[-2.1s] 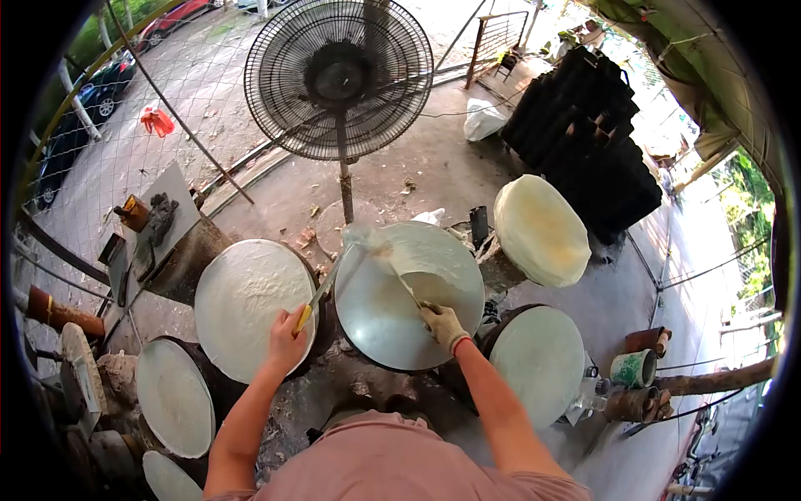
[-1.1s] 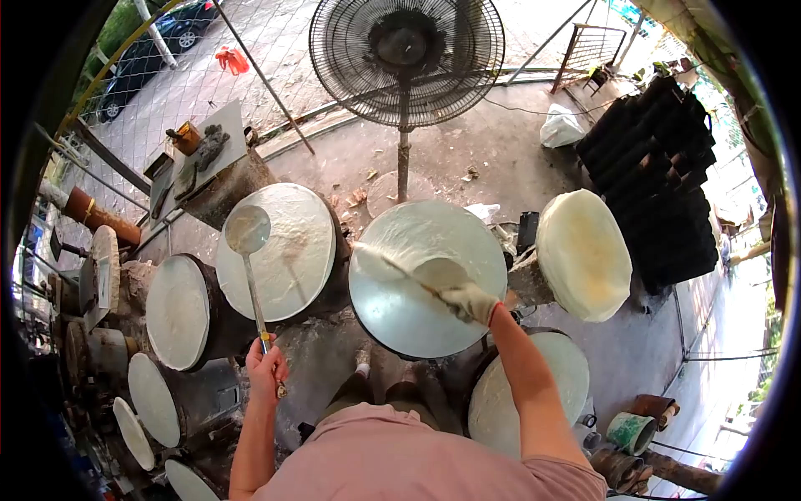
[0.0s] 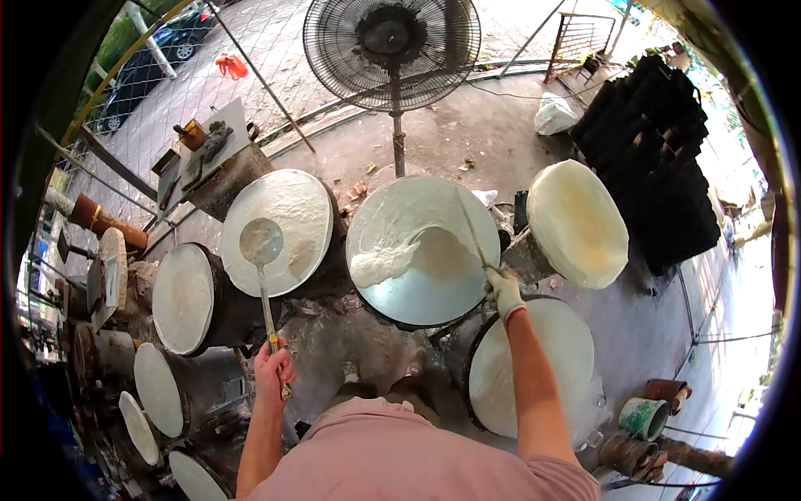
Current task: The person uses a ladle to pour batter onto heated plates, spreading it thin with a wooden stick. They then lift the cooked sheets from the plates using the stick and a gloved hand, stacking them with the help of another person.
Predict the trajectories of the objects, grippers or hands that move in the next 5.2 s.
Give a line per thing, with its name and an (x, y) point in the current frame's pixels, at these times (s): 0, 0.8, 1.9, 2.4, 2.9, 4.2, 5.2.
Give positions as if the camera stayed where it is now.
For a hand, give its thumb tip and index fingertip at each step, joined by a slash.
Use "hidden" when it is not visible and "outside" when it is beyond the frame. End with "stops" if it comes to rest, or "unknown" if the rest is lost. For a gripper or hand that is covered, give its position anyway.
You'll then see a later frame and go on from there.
long-handled metal ladle: (267, 303) (193, 329) (262, 359) (313, 360) (300, 338) (342, 352) (323, 355)
flat wooden spreading stick: (481, 250) (345, 328) (432, 354) (431, 364) (448, 324) (471, 288) (431, 373)
left hand: (283, 352)/(283, 342) (195, 367)/(200, 359) (262, 403)/(268, 396) (305, 410)/(311, 399) (285, 386)/(291, 377) (338, 384)/(332, 390) (325, 383)/(318, 392)
right hand: (480, 276)/(477, 278) (336, 328)/(339, 330) (424, 362)/(424, 365) (435, 387)/(438, 382) (449, 331)/(455, 320) (470, 294)/(468, 293) (424, 339)/(421, 337)

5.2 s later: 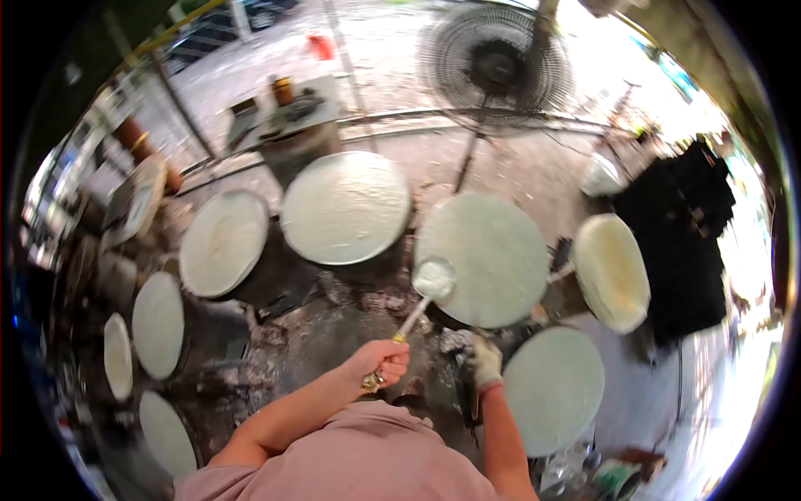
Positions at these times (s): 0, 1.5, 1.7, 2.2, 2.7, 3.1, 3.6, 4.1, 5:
long-handled metal ladle: (412, 318) (158, 271) (174, 250) (189, 237) (192, 246) (197, 252) (305, 250) (358, 255) (223, 399)
flat wooden spreading stick: (476, 369) (315, 165) (390, 191) (389, 215) (376, 160) (392, 156) (641, 172) (597, 278) (221, 437)
round thin cooked sheet: (224, 242) (273, 200) (344, 212) (346, 210) (334, 196) (345, 182) (632, 247) (610, 262) (610, 262)
round thin cooked sheet: (345, 208) (345, 208) (343, 206) (335, 201) (328, 197) (331, 178) (631, 233) hidden hidden
left hand: (406, 346)/(396, 354) (159, 291)/(159, 294) (170, 271)/(172, 271) (186, 258)/(186, 259) (189, 267)/(188, 269) (198, 273)/(197, 276) (299, 274)/(299, 279) (346, 287)/(348, 290) (233, 424)/(243, 428)
right hand: (478, 336)/(474, 335) (299, 181)/(310, 185) (377, 205)/(387, 208) (379, 204)/(390, 211) (361, 161)/(363, 166) (373, 158)/(374, 159) (647, 192)/(649, 188) (604, 284)/(602, 281) (238, 433)/(224, 413)

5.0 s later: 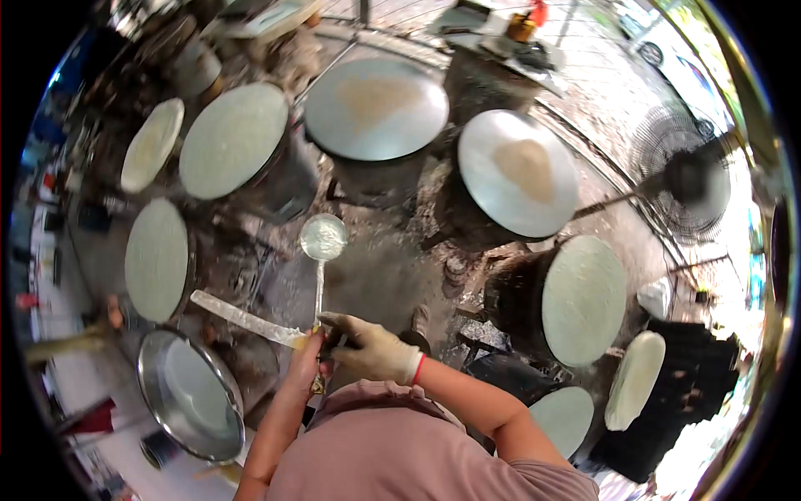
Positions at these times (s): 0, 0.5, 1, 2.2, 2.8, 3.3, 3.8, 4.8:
long-handled metal ladle: (320, 288) (287, 294) (303, 276) (300, 277) (300, 273) (282, 284) (199, 387) (162, 426)
flat wooden spreading stick: (294, 338) (304, 333) (318, 305) (317, 305) (318, 304) (303, 320) (214, 362) (164, 386)
left hand: (315, 327)/(327, 337) (285, 321)/(297, 324) (302, 298)/(311, 297) (303, 299)/(308, 296) (301, 296)/(309, 295) (287, 310)/(296, 311) (213, 406)/(225, 405) (179, 439)/(182, 442)
right hand: (338, 352)/(325, 314) (461, 250)/(459, 252) (465, 229)/(461, 228) (461, 234)/(458, 236) (461, 234)/(459, 237) (334, 272)/(329, 279) (232, 369)/(221, 359) (167, 389)/(175, 385)

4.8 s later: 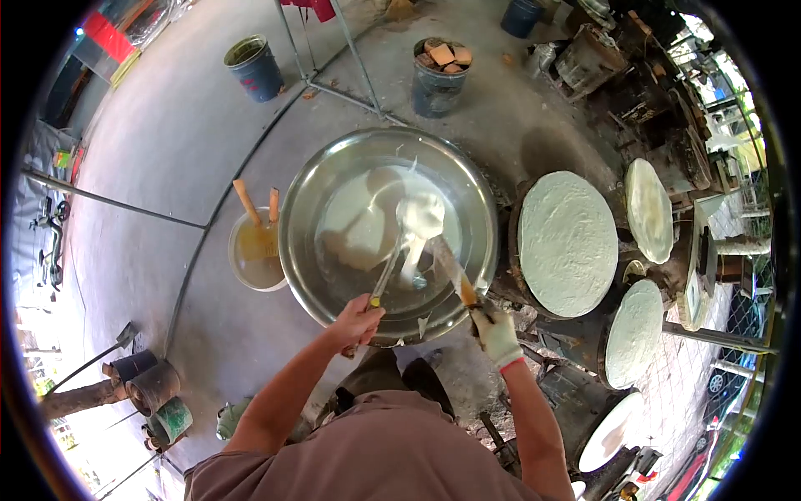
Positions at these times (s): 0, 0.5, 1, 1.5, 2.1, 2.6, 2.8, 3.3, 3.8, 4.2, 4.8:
long-handled metal ladle: (392, 263) (380, 251) (444, 215) (508, 335) outside outside outside outside outside outside outside
flat wooden spreading stick: (466, 291) (446, 275) (477, 266) (546, 360) outside outside outside outside outside outside outside
left hand: (383, 313)/(376, 316) (377, 276)/(368, 278) (424, 276)/(410, 285) (482, 365)/(473, 374) outside outside outside outside outside (596, 491)/(597, 500) (597, 490)/(598, 495)
right hand: (472, 315)/(471, 321) (461, 287)/(461, 290) (483, 275)/(474, 272) (547, 368)/(549, 349) outside outside outside outside outside outside outside

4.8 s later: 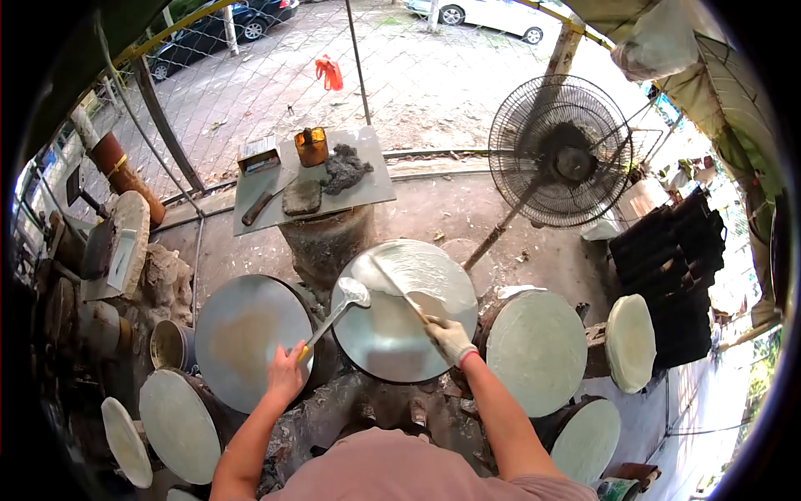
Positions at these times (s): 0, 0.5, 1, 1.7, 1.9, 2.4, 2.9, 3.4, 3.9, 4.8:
long-handled metal ladle: (325, 326) (301, 323) (312, 356) (370, 403) (372, 407) (328, 413) (232, 456) (257, 468) (358, 470) (355, 453)
flat wooden spreading stick: (419, 313) (422, 298) (411, 331) (440, 302) (433, 341) (433, 392) (345, 412) (406, 410) (444, 404) (453, 364)
left hand: (296, 368)/(304, 345) (317, 374)/(316, 367) (333, 399)/(324, 392) (378, 452)/(368, 443) (377, 456)/(368, 445) (333, 461)/(324, 449) (258, 497)/(256, 491) outside/(279, 499) outside/(375, 497) (369, 499)/(365, 486)
right hand: (430, 327)/(427, 322) (433, 308)/(429, 303) (434, 335)/(431, 339) (451, 310)/(447, 309) (450, 341)/(443, 339) (437, 412)/(433, 404) (340, 418)/(345, 411) (400, 415)/(403, 413) (451, 421)/(449, 411) (454, 377)/(456, 362)

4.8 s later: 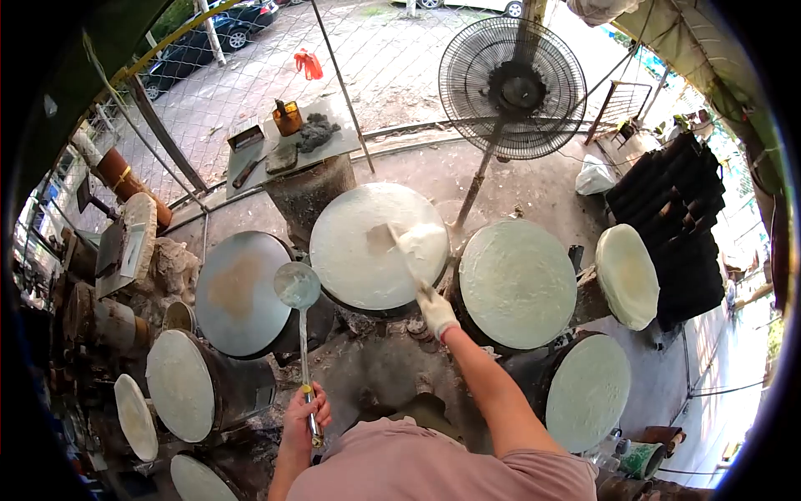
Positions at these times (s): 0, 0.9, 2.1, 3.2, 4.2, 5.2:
long-handled metal ladle: (304, 347) (351, 339) (329, 307) (220, 267) (185, 293) (156, 329)
flat wooden spreading stick: (418, 282) (417, 265) (431, 288) (269, 283) (220, 283) (220, 296)
left hand: (316, 402)/(316, 389) (353, 381)/(356, 375) (338, 345)/(337, 350) (221, 302)/(217, 297) (184, 333)/(179, 313) (172, 353)/(175, 347)
right hand: (420, 294)/(423, 282) (421, 274)/(421, 269) (433, 301)/(432, 293) (269, 294)/(275, 287) (225, 292)/(229, 289) (230, 291)/(234, 293)

